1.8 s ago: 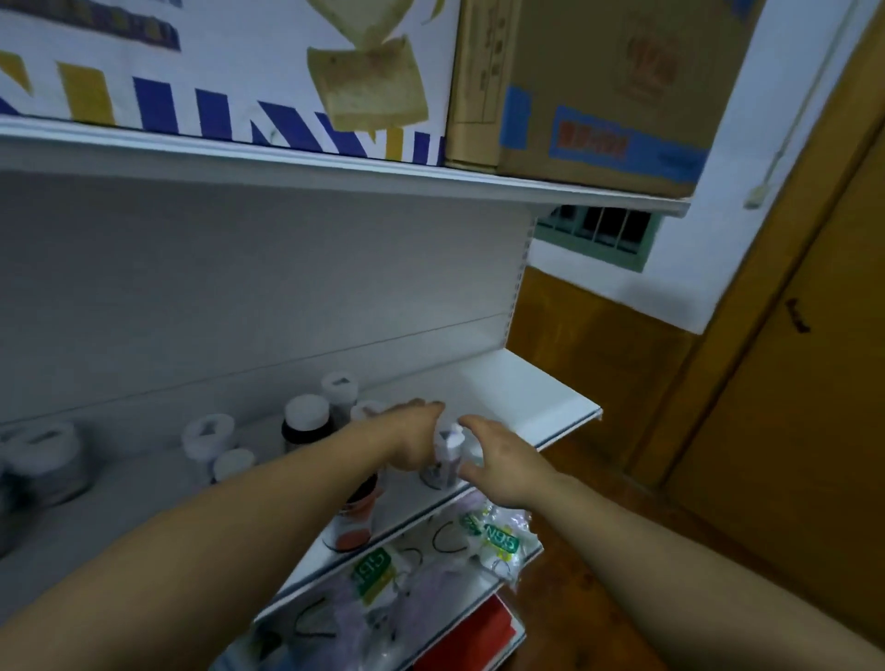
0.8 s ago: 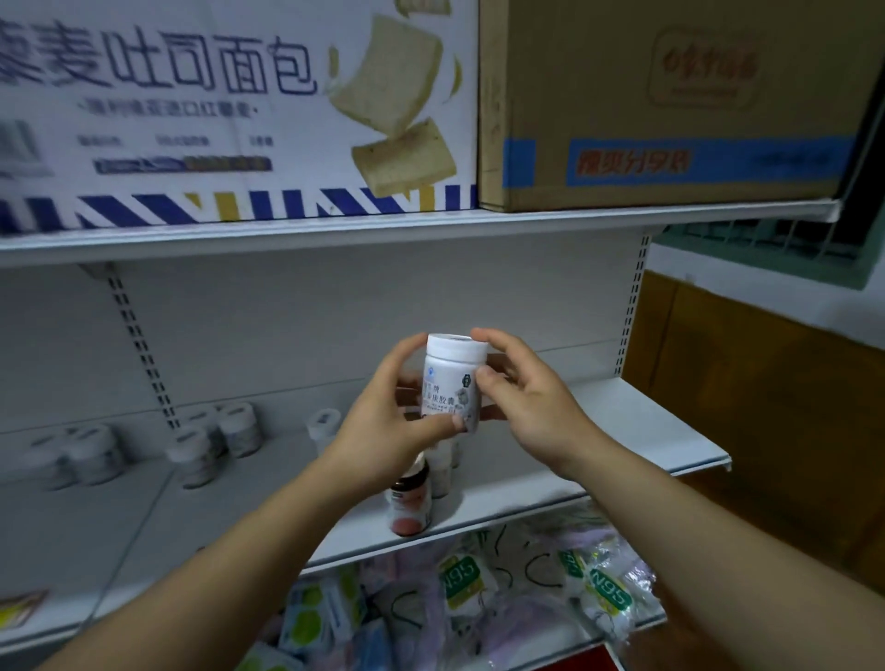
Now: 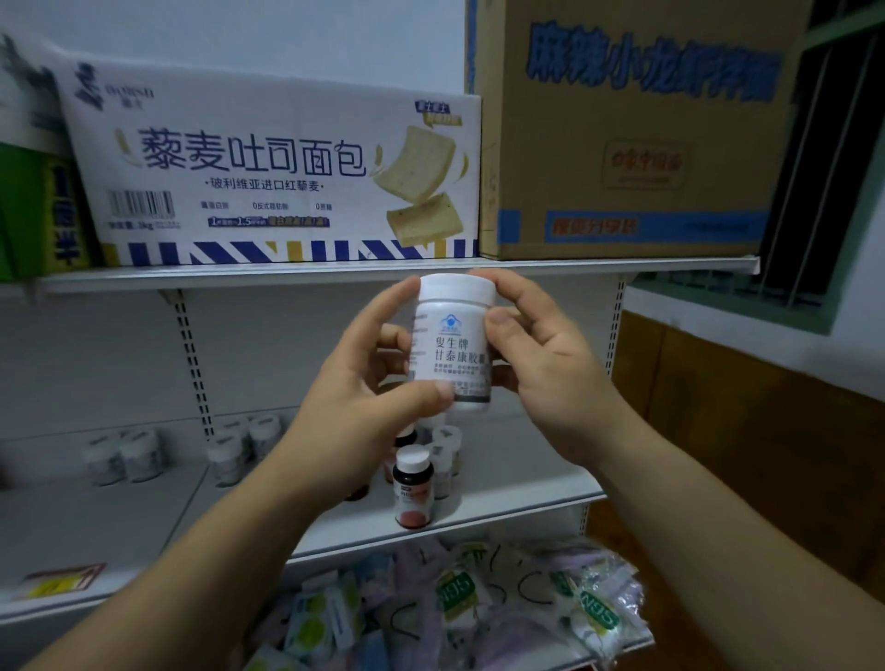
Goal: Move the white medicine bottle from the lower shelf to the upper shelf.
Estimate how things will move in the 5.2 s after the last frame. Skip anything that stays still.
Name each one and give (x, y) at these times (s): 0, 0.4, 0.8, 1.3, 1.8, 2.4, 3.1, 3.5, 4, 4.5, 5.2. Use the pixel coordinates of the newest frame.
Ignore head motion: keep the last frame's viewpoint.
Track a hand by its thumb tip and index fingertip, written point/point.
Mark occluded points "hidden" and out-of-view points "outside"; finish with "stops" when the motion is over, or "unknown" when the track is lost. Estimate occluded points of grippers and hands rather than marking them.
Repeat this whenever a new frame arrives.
white medicine bottle with dark-banded label: (452, 342) (479, 334) (406, 368) (22, 423) outside (69, 493) (85, 482) stops
left hand: (454, 397)/(437, 277) (491, 383)/(466, 267) (392, 410)/(383, 309) outside outside (9, 505)/(24, 471) (49, 475)/(69, 443) (152, 474)/(187, 428) (355, 502)/(382, 444) (419, 416)/(422, 388) (427, 419)/(429, 405)
right hand: (480, 309)/(461, 278) (517, 300)/(496, 257) (434, 345)/(418, 311) outside outside (53, 484)/(53, 466) (77, 468)/(109, 436) (206, 478)/(232, 438) (376, 505)/(403, 458) (452, 447)/(461, 420) (436, 417)/(435, 409)

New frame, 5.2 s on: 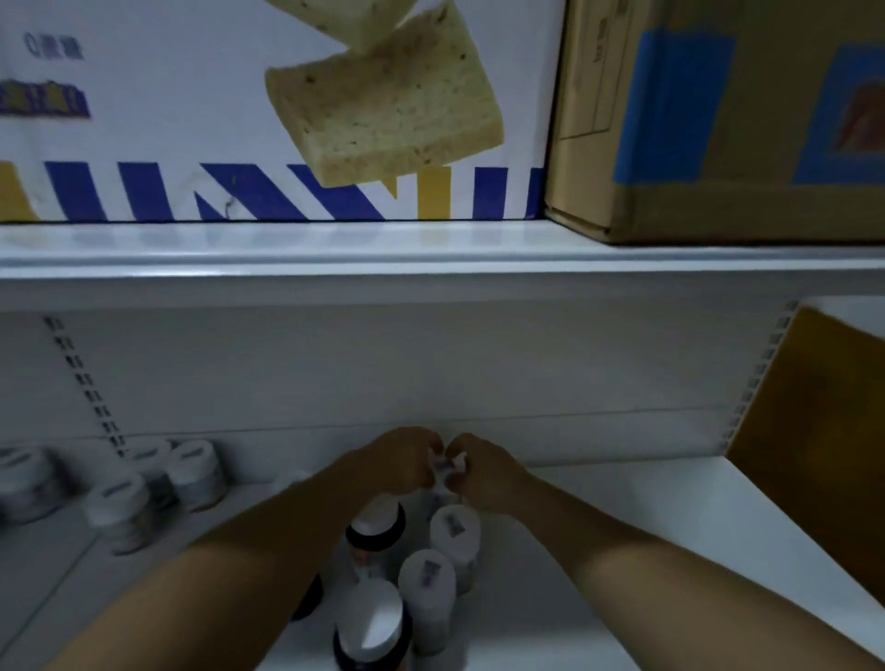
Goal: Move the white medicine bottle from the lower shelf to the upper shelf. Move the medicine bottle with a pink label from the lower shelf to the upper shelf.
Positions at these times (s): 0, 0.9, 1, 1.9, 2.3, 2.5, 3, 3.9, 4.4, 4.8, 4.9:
white medicine bottle with dark-banded label: (445, 477) outside hidden hidden hidden hidden outside outside outside outside outside
left hand: (430, 477)/(439, 446) outside/(249, 530) outside unknown
right hand: (447, 474)/(448, 455) (355, 585)/(341, 525) outside/(298, 608) unknown

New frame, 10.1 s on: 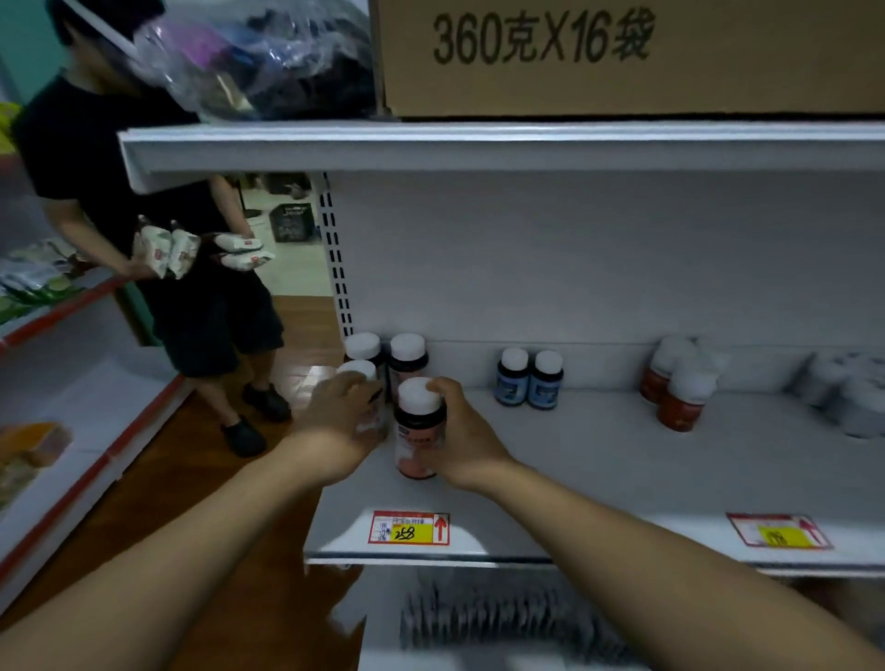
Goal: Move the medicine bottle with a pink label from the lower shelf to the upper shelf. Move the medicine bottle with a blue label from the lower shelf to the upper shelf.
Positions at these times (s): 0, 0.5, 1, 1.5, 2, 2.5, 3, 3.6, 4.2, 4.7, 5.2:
dark medicine bottle with pink label: (419, 429) (406, 402) (406, 395) stops
left hand: (383, 422)/(379, 372) (359, 414)/(363, 359) (374, 389)/(383, 338) (726, 446)/(724, 378) outside outside outside outside outside unknown
right hand: (410, 450)/(425, 380) (395, 418)/(412, 364) (429, 413)/(446, 343) (813, 487)/(841, 408) outside outside outside outside outside unknown

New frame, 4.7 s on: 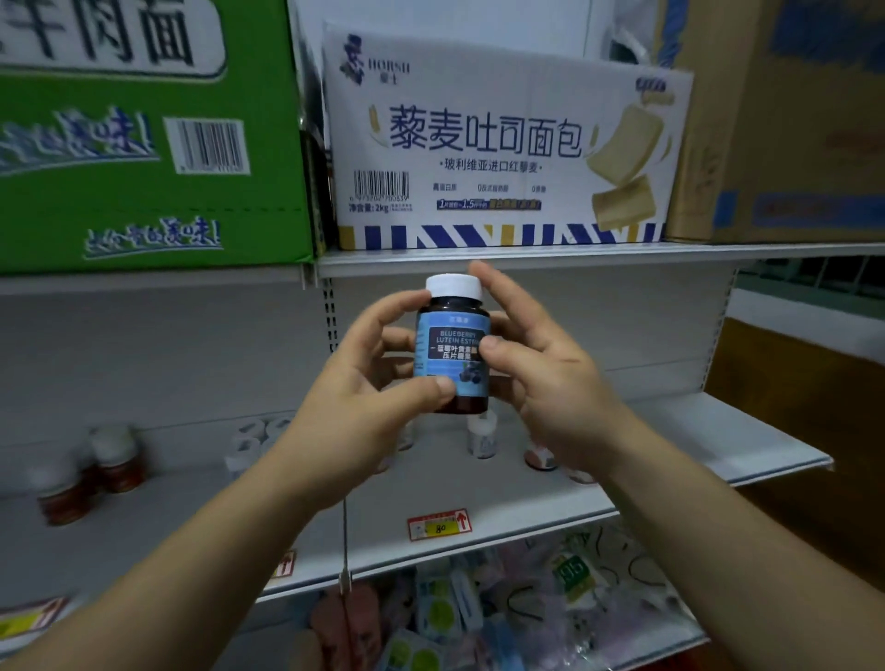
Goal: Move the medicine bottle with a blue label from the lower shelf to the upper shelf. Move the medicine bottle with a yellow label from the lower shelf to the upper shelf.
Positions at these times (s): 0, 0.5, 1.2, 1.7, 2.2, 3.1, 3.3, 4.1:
dark medicine bottle with blue label: (452, 344) (509, 308) (338, 438) outside outside outside outside outside
left hand: (458, 396)/(443, 299) (487, 364)/(478, 258) (340, 464)/(315, 390) outside outside outside outside (10, 523)/(79, 445)
right hand: (479, 342)/(467, 264) (519, 313)/(532, 217) (326, 453)/(338, 353) outside outside outside outside (48, 553)/(129, 469)

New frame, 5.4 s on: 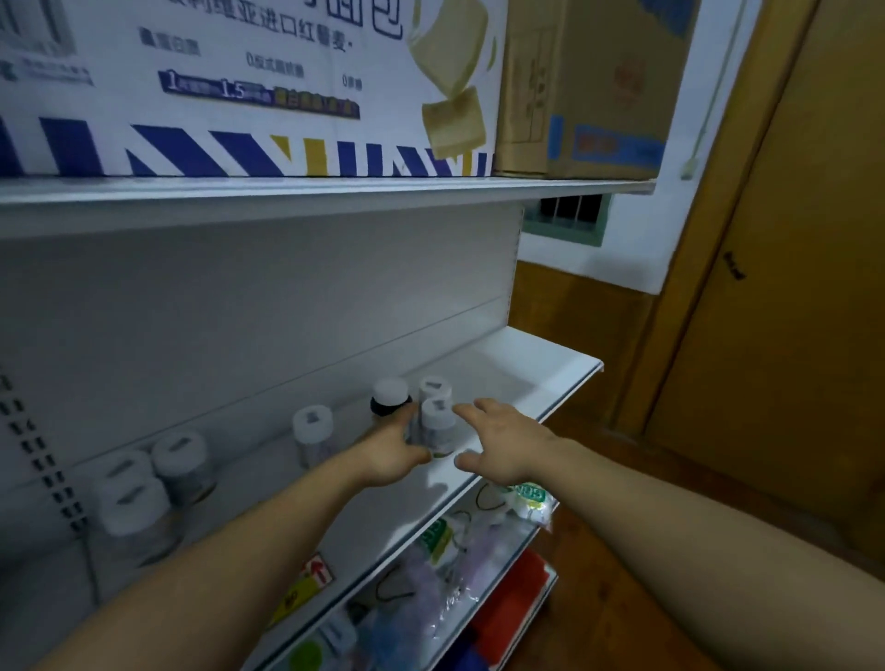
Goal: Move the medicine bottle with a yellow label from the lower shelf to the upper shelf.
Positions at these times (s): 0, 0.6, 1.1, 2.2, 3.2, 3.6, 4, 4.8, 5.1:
white medicine bottle with yellow label: (438, 426) (443, 423) (463, 409) outside (397, 539) (239, 540) (213, 509) (195, 489) (195, 489)
left hand: (429, 448)/(431, 405) (444, 446)/(429, 406) (473, 436)/(465, 377) outside (401, 590)/(366, 512) (234, 579)/(211, 511) (188, 552)/(163, 495) (311, 441)/(282, 384) (426, 393)/(402, 341)
right hand: (452, 454)/(452, 396) (450, 430)/(441, 399) (470, 405)/(474, 370) outside (407, 559)/(407, 490) (249, 545)/(215, 500) (224, 510)/(197, 482) (344, 431)/(325, 388) (437, 388)/(423, 350)

